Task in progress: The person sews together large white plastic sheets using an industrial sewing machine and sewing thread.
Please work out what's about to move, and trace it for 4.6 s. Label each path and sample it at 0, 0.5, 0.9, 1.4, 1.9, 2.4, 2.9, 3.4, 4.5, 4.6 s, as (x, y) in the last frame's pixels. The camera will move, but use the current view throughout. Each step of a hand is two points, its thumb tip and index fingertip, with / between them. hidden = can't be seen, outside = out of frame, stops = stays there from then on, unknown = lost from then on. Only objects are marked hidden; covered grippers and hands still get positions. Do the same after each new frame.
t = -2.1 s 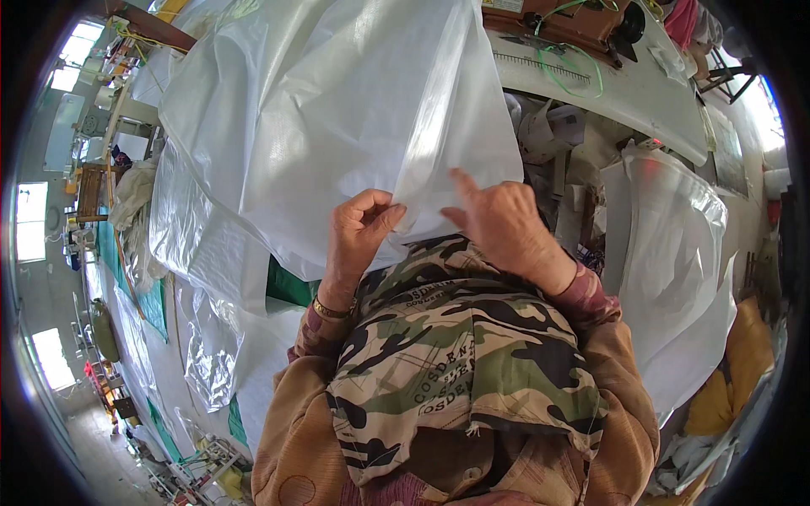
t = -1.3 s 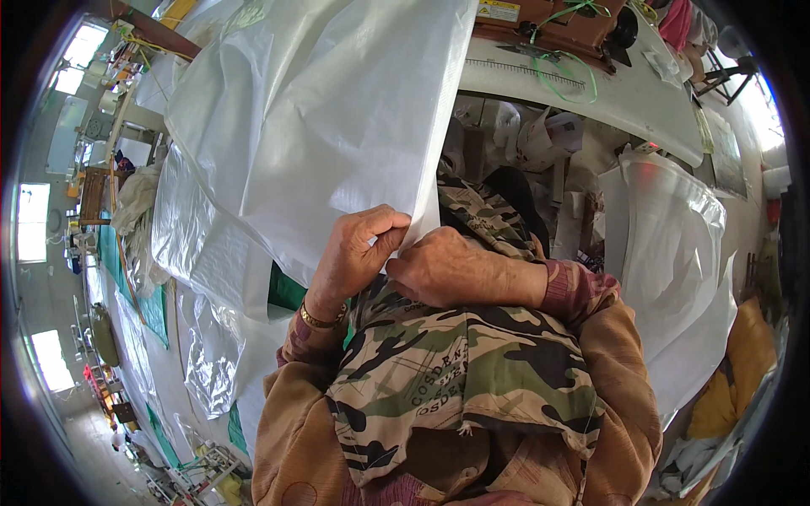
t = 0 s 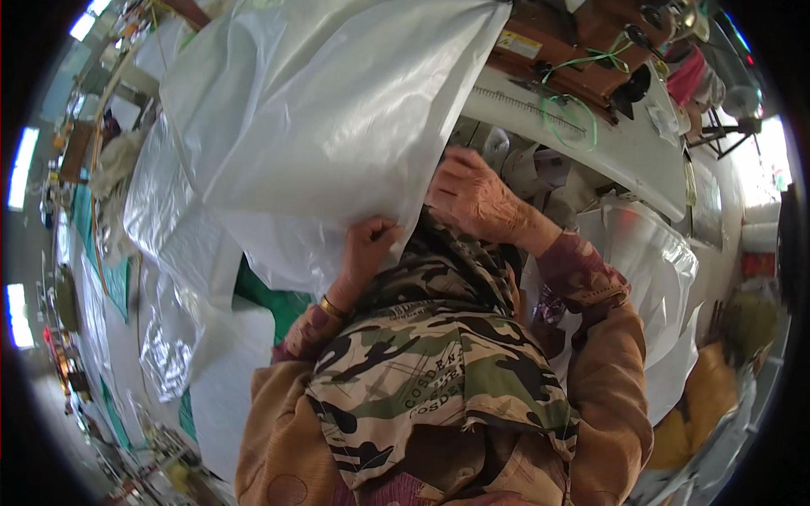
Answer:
large white plastic sheet: (323, 126) (334, 154) (328, 161) (319, 138) (328, 89) (324, 72) (331, 70) (342, 63) (334, 35) (332, 44)
left hand: (396, 229)/(395, 233) (409, 244)/(410, 250) (409, 247)/(403, 206) (398, 236)/(403, 206) (375, 228)/(388, 204) (362, 228)/(375, 203) (387, 239)/(405, 221) (424, 225)/(435, 211) (484, 45)/(491, 37) (480, 63)/(488, 50)
right hand: (441, 212)/(430, 201) (435, 230)/(423, 227) (426, 229)/(418, 226) (414, 201)/(417, 192) (437, 153)/(458, 125) (464, 84)/(491, 60) (474, 43)/(484, 22) (494, 41)/(495, 26) (498, 40)/(500, 14) (500, 43)/(500, 16)

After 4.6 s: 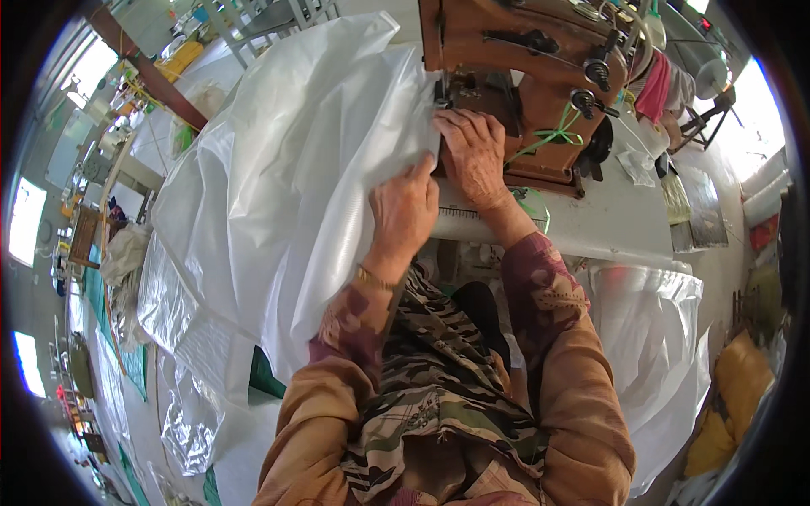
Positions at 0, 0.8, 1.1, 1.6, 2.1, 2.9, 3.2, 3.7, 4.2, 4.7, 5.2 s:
large white plastic sheet: (285, 190) (289, 182) (285, 176) (274, 188) (285, 207) (309, 195) (309, 186) (269, 180) (278, 170) (267, 172) (272, 166)
left hand: (426, 180)/(432, 162) (433, 162)/(430, 160) (429, 143)/(429, 142) (431, 140)/(427, 135) (352, 284)/(337, 271) (293, 171)/(266, 143) (282, 179)/(269, 157) (445, 154)/(435, 117) (412, 135)/(418, 117) (412, 109)/(419, 99) (410, 104)/(416, 92)
right hand: (447, 146)/(439, 119) (449, 141)/(440, 115) (447, 145)/(439, 116) (446, 144)/(441, 115) (440, 212)/(423, 185) (432, 310)/(416, 299) (459, 239)/(450, 225) (473, 210)/(470, 205) (501, 192)/(507, 179) (502, 202)/(513, 187) (499, 203)/(510, 188)

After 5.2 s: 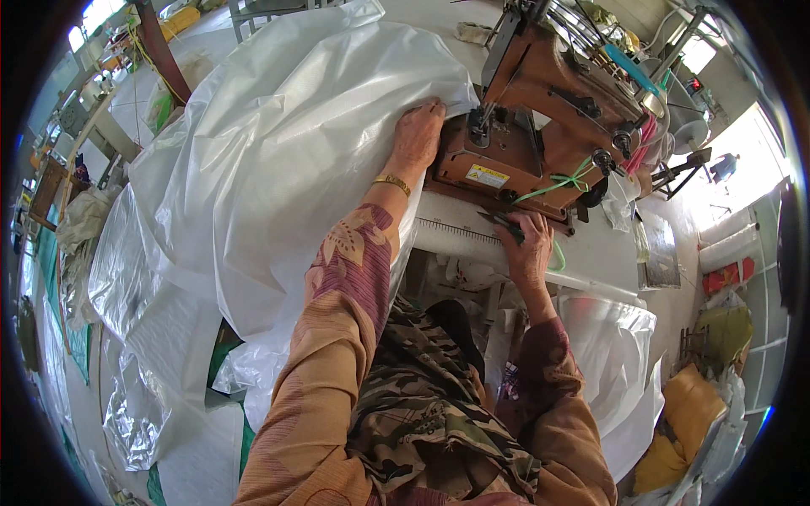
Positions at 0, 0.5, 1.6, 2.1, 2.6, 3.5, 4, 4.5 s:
large white plastic sheet: (291, 152) (263, 164) (263, 172) (262, 173) (257, 173) (252, 168) stops
black thread snips: (504, 224) (502, 223) (482, 153) (455, 126) (454, 133) (519, 232) (530, 235) (530, 235)
white sewing thread: hidden (468, 107) (468, 107) (468, 107) (468, 107) (488, 85) (493, 126) (487, 163)
left hand: (434, 122)/(442, 111) (397, 136)/(403, 111) (391, 143)/(397, 121) (390, 143)/(399, 119) (389, 143)/(398, 121) (486, 100)/(474, 95) (483, 182)/(477, 177) (460, 287)/(471, 284)
right hand: (499, 229)/(512, 218) (497, 229)/(510, 214) (478, 166)/(488, 146) (457, 137)/(468, 135) (458, 150)/(457, 139) (523, 231)/(527, 221) (530, 224)/(532, 218) (489, 239)/(468, 237)

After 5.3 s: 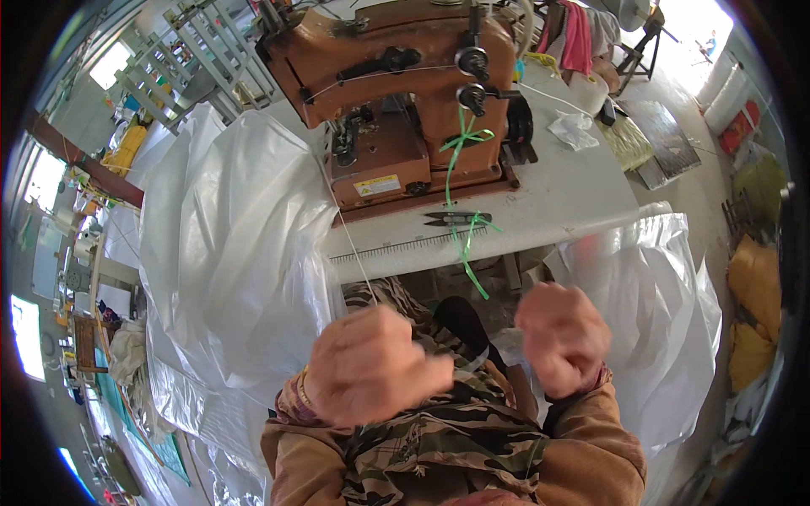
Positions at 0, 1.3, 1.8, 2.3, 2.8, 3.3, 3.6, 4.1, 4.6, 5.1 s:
white sewing thread: (348, 234) (305, 195) (312, 192) (310, 184) (297, 175) (299, 187) (300, 187) (298, 188) (313, 204) (329, 210)
left hand: (435, 368)/(444, 351) (352, 298)/(346, 294) (350, 274)/(348, 275) (360, 267)/(358, 265) (346, 264)/(340, 260) (374, 280)/(366, 270) (377, 278)/(370, 270) (373, 303)/(349, 278) (387, 296)/(375, 260) (376, 291)/(389, 290)
right hand: (523, 352)/(526, 349) (527, 120)/(535, 135) (515, 105)/(525, 111) (514, 102)/(529, 117) (534, 117)/(539, 125) (393, 281)/(370, 268) (397, 268)/(385, 263) (407, 273)/(404, 275) (403, 269)/(380, 211) (399, 292)/(365, 221)

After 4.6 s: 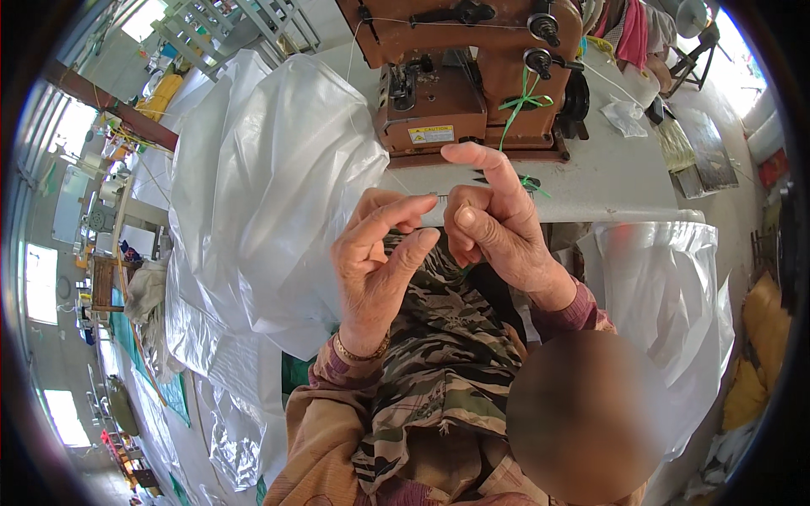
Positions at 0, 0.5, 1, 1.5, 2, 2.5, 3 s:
white sewing thread: (370, 139) (386, 147) (374, 154) (364, 152) (390, 152) (387, 114) (392, 94)
left hand: (439, 236)/(431, 199) (431, 228)/(442, 231) (404, 216)/(417, 207) (457, 233)/(453, 211) (434, 209)/(425, 212) (358, 138)/(354, 130) (363, 139)/(362, 132)
right hand: (462, 209)/(441, 151) (454, 232)/(425, 160) (465, 200)/(432, 155) (499, 187)/(431, 153) (445, 218)/(442, 215) (437, 131)/(441, 125) (423, 99)/(425, 94)

